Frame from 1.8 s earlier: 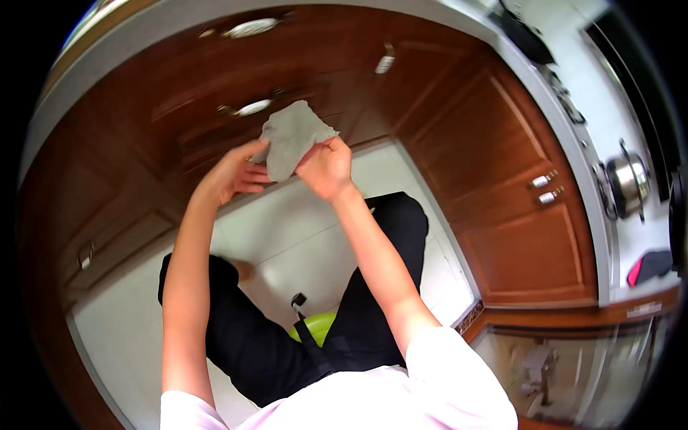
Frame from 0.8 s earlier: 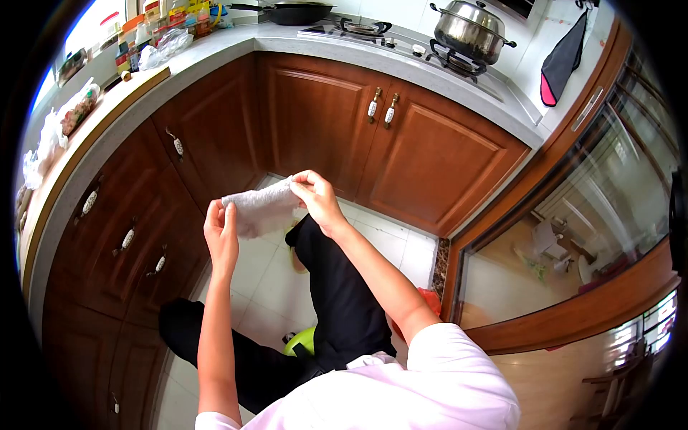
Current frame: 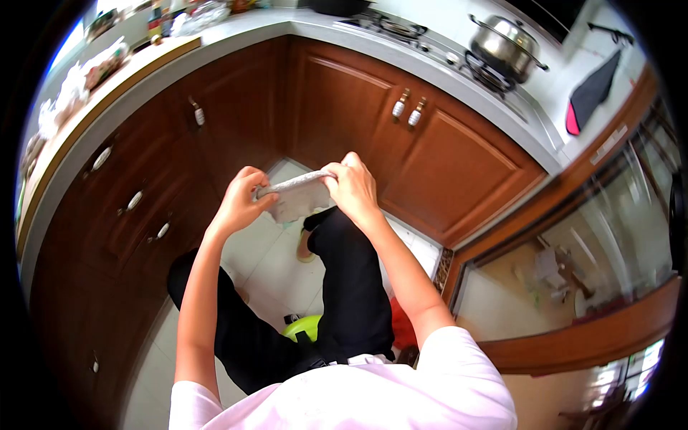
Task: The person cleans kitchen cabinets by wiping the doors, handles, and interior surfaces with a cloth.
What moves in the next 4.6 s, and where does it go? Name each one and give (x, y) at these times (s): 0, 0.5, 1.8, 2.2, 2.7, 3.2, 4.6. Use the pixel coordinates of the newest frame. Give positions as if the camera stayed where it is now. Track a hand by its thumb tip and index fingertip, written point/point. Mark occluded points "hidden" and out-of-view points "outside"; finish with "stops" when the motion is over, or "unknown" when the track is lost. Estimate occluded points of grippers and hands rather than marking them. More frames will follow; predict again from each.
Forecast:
grey and green cleaning cloth: (298, 193) (238, 118) (191, 101) (220, 107) (263, 76) (280, 42) (335, 125)
brown wooden cabinet door with white inner face: (242, 113) (242, 113) (236, 104) (249, 98) (275, 114) (292, 107) (305, 104)
left hand: (273, 195)/(266, 186) (206, 161)/(209, 163) (186, 137)/(187, 138) (208, 131)/(194, 119) (269, 131)/(258, 112) (287, 133)/(278, 115) (312, 143)/(330, 114)
right hand: (326, 176)/(325, 171) (246, 112)/(246, 99) (193, 111)/(195, 96) (220, 108)/(224, 105) (268, 77)/(269, 65) (279, 40)/(278, 42) (332, 135)/(338, 120)

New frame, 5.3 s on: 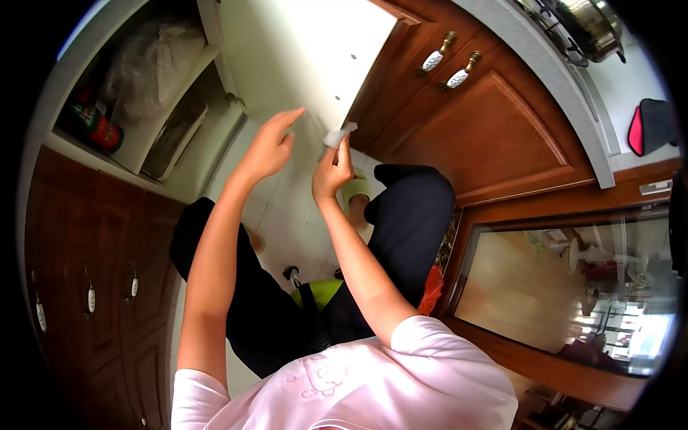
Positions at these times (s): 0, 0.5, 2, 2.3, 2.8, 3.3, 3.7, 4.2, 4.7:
grey and green cleaning cloth: (339, 135) (336, 154) (381, 43) (347, 11) outside outside (269, 11) (245, 15) (308, 21)
brown wooden cabinet door with white inner face: (296, 59) (331, 77) (303, 38) stops
left hand: (286, 136)/(301, 110) (264, 122)/(280, 104) (274, 120)/(283, 111) (278, 118)/(287, 112) (258, 119)/(265, 111) (244, 116)/(251, 109) (232, 102)/(237, 95) (233, 52)/(230, 37) (310, 48)/(301, 27)
right hand: (335, 143)/(347, 130) (335, 155)/(346, 148) (377, 57)/(369, 40) (337, 32)/(335, 3) (310, 9)/outside outside (275, 20)/(253, 5) (248, 27)/(227, 11) (315, 43)/(308, 18)

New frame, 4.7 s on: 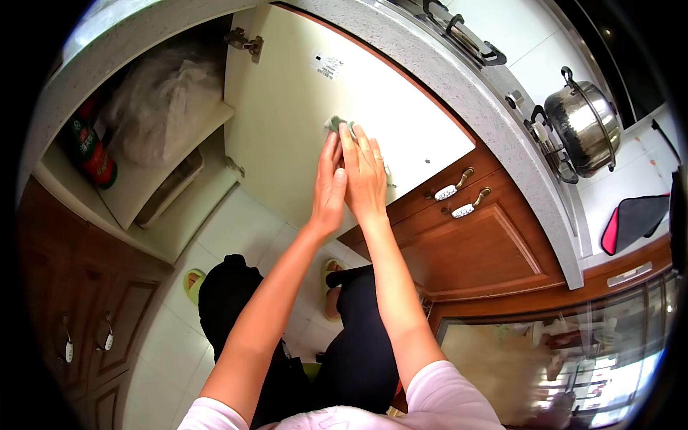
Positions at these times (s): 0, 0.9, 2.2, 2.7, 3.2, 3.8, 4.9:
grey and green cleaning cloth: (344, 131) (264, 146) (242, 161) (243, 173) (266, 190) (252, 173) (274, 194)
left hand: (343, 170)/(335, 135) (273, 142)/(256, 131) (249, 159)/(238, 154) (245, 171)/(240, 172) (276, 185)/(268, 182) (257, 169)/(246, 164) (279, 189)/(266, 185)
right hand: (344, 157)/(345, 128) (348, 173)/(339, 158) (305, 176)/(296, 169) (300, 172)/(288, 166) (302, 172)/(292, 166) (336, 185)/(325, 174) (363, 192)/(353, 180)

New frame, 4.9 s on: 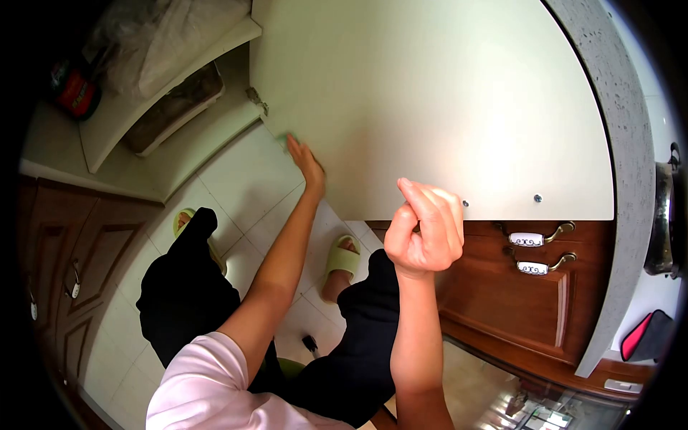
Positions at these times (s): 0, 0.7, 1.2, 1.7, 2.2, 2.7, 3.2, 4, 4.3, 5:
grey and green cleaning cloth: (296, 147) (402, 47) (351, 169) (344, 141) (509, 197) (405, 137) (404, 198) (269, 125) (300, 168) (370, 216)
left hand: (302, 143)/(289, 133) (429, 107)/(441, 65) (384, 189)/(356, 155) (369, 153)/(342, 120) (494, 222)/(520, 214) (419, 170)/(407, 126) (431, 227)/(411, 186) (275, 120)/(270, 114) (285, 145)/(297, 145) (360, 199)/(375, 194)
right hand: (417, 201)/(409, 180) (478, 229)/(481, 211) (495, 235)/(503, 220) (502, 233)/(511, 224) (537, 246)/(547, 232) (517, 240)/(525, 223) (516, 235)/(523, 216) (430, 214)/(417, 195) (464, 218)/(461, 196) (492, 241)/(490, 226)

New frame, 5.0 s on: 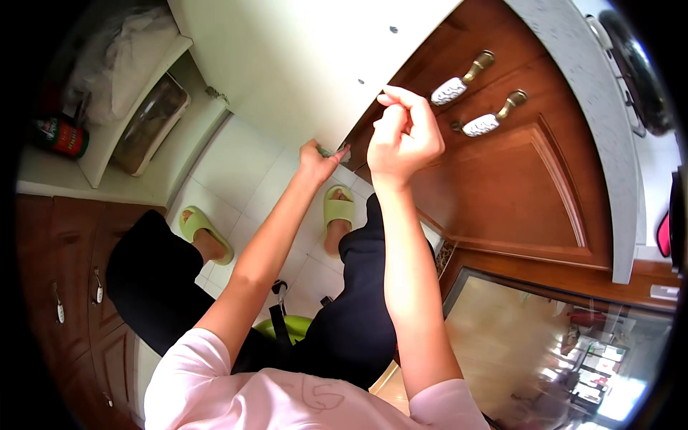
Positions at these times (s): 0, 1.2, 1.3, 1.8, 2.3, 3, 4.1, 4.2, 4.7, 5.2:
grey and green cleaning cloth: (333, 152) (230, 208) (185, 239) hidden (82, 252) (107, 229) (141, 250) (142, 248) (134, 238) (142, 249)
brown wooden cabinet door with white inner face: (296, 54) (224, 61) (207, 64) (124, 101) stops
left hand: (318, 138)/(332, 131) (214, 205)/(222, 186) (169, 239)/(166, 211) unknown
right hand: (404, 104)/(390, 89) (263, 154)/(278, 154) (223, 173)/(231, 166) (114, 258)/(107, 225) (85, 218)/(85, 216) (119, 210)/(109, 206) (138, 240)/(128, 233) (137, 239)/(125, 232) (138, 230)/(122, 220) (136, 239)/(120, 224)

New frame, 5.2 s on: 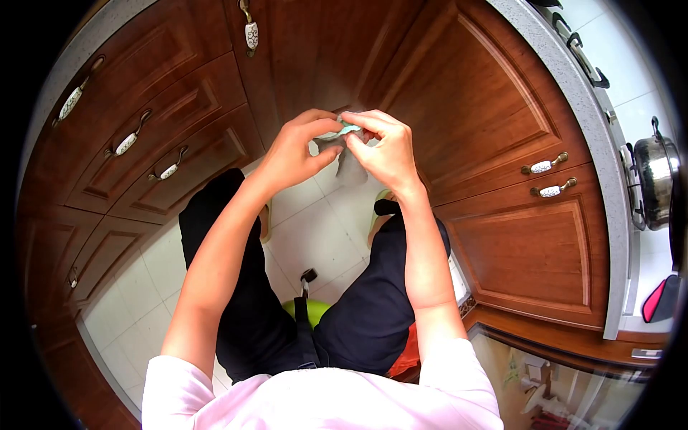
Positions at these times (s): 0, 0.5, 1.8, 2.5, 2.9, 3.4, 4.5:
grey and green cleaning cloth: (346, 145) (338, 136) (307, 106) outside outside outside outside
left hand: (335, 150)/(341, 131) (317, 131)/(320, 127) (300, 92)/(296, 103) (238, 41)/(240, 38) (240, 40)/(241, 33) (267, 33)/(255, 7) (314, 34)/(323, 13)
right hand: (352, 135)/(345, 115) (355, 136)/(351, 114) (322, 92)/(312, 93) (235, 10)/outside outside outside outside

